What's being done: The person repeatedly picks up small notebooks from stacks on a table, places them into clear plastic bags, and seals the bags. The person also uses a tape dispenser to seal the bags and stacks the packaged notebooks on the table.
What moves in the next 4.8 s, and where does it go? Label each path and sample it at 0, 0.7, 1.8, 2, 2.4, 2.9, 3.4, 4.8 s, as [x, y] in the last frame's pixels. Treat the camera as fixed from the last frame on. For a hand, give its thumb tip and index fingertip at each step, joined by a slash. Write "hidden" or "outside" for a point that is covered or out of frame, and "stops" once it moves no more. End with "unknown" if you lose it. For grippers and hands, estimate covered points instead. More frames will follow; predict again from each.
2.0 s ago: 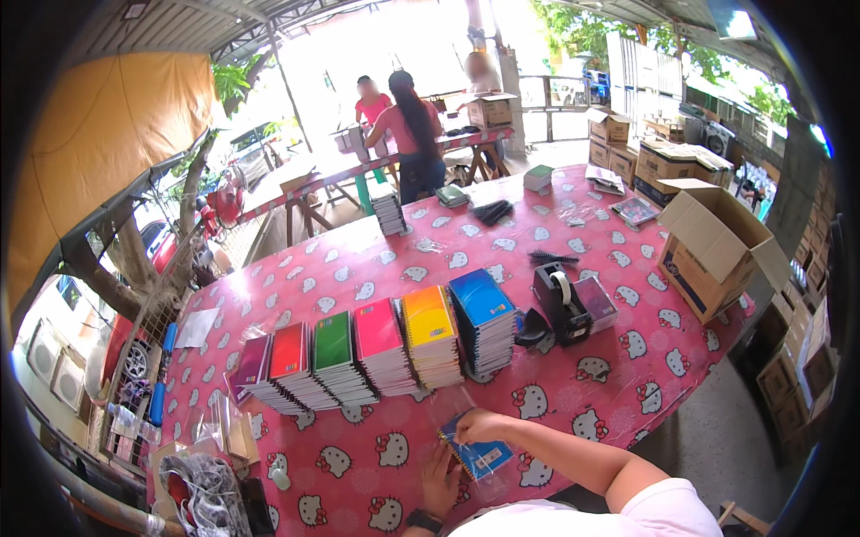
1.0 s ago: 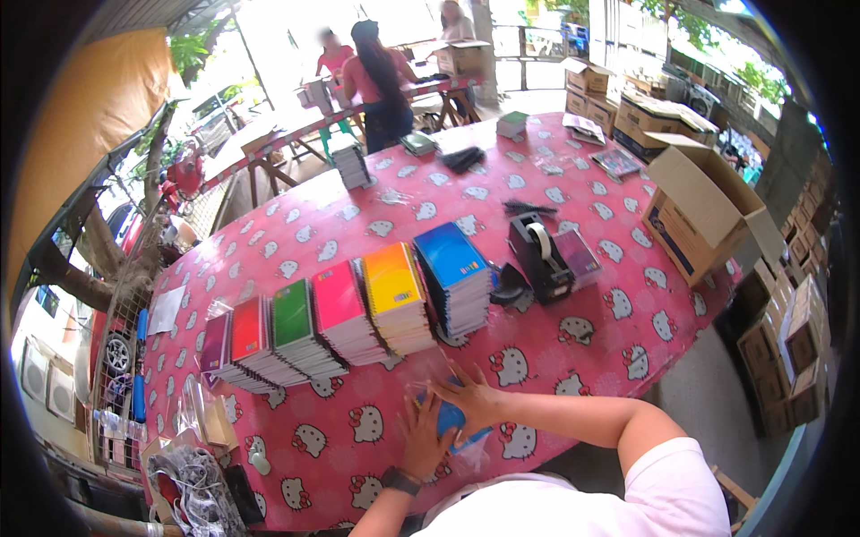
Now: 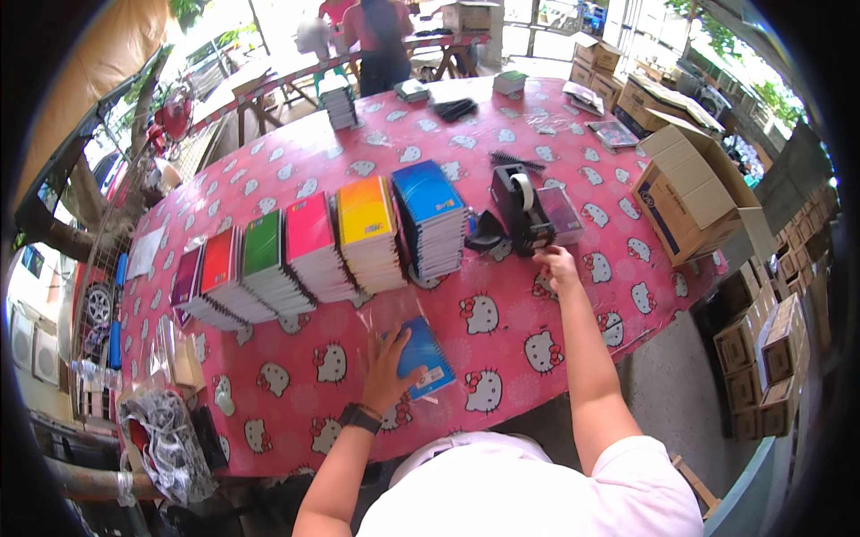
left hand: [426, 371]/[409, 331] [409, 380]/[386, 350] [375, 359]/[380, 339] [386, 350]/[391, 343] [336, 356]/[330, 333] [394, 411]/[396, 363] [394, 407]/[413, 360] [396, 387]/[394, 355]
right hand: [534, 251]/[540, 247] [454, 361]/[454, 336] [460, 354]/[435, 315] [432, 341]/[428, 326] [458, 328]/[448, 305] [470, 386]/[420, 374] [461, 328]/[436, 301] [441, 360]/[445, 337]

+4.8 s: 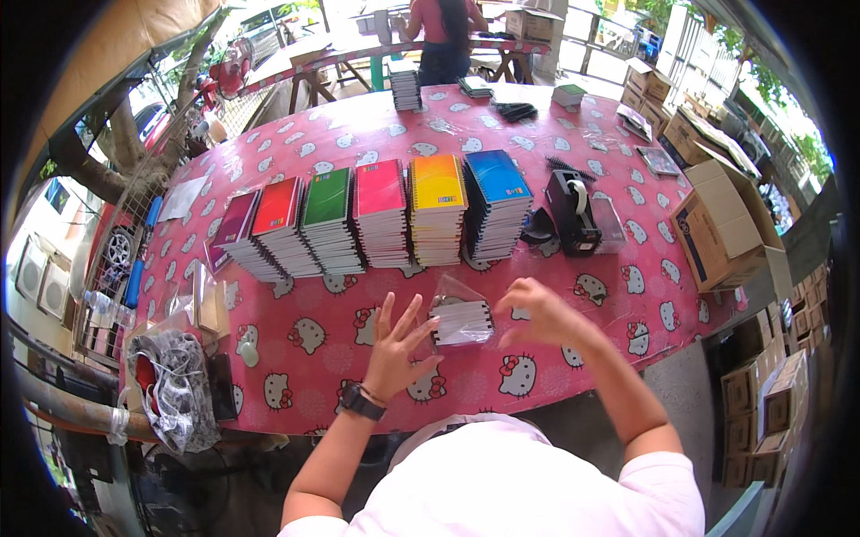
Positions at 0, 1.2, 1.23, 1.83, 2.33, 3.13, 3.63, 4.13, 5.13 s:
bundle of spiral notebooks in a clear plastic bag: [462, 322] [462, 333] [463, 335] [455, 333] [455, 331] [458, 329] [478, 310] [473, 327] [461, 337]
left hand: [438, 357]/[444, 323] [450, 327]/[433, 294] [449, 325]/[429, 291] [480, 373]/[471, 330] [481, 374]/[470, 330] [459, 362]/[426, 299] [474, 338]/[438, 286] [457, 346]/[404, 276] [424, 378]/[447, 346]
right hand: [490, 333]/[497, 313] [458, 330]/[467, 317] [458, 327]/[466, 315] [592, 227]/[596, 229] [552, 256]/[552, 264] [495, 305]/[506, 311] [492, 355]/[484, 334] [507, 292]/[497, 263] [506, 367]/[467, 352]

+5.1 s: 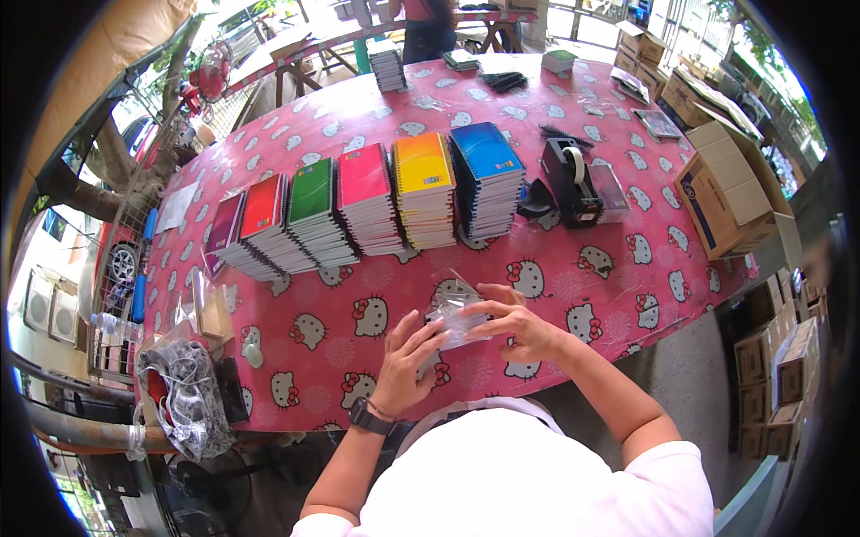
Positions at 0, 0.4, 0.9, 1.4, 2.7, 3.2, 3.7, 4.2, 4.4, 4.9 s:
left hand: [426, 368]/[446, 334] [436, 311]/[407, 258] [442, 291]/[435, 286] [409, 355]/[428, 334] [440, 369]/[466, 330] [431, 370]/[471, 333] [442, 373]/[473, 331] [431, 298]/[428, 278] [444, 320]/[439, 306] [450, 333]/[441, 292]
right hand: [509, 351]/[467, 339] [506, 356]/[464, 335] [516, 343]/[496, 320] [503, 356]/[461, 342] [580, 188]/[585, 195] [525, 248]/[530, 258] [488, 319]/[512, 295] [473, 323]/[468, 290] [457, 298]/[447, 277] [470, 324]/[462, 305]

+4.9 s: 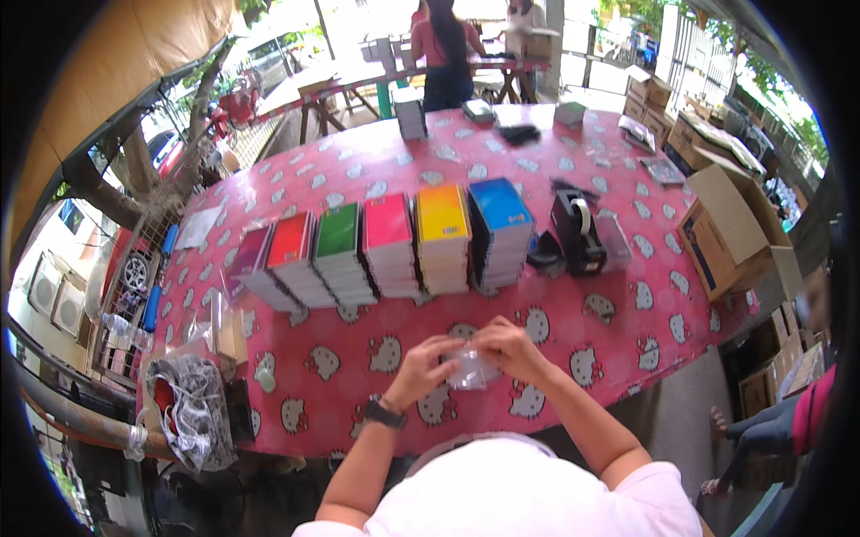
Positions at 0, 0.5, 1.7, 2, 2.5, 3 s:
left hand: [459, 371]/[452, 333] [469, 383]/[471, 356] [466, 372]/[457, 341] [463, 364]/[435, 321] [481, 409]/[468, 371] [481, 408]/[462, 366]
right hand: [477, 364]/[471, 346] [484, 385]/[475, 362] [475, 378]/[482, 368] [469, 370]/[476, 348] [479, 338]/[478, 334] [582, 241]/[586, 245]

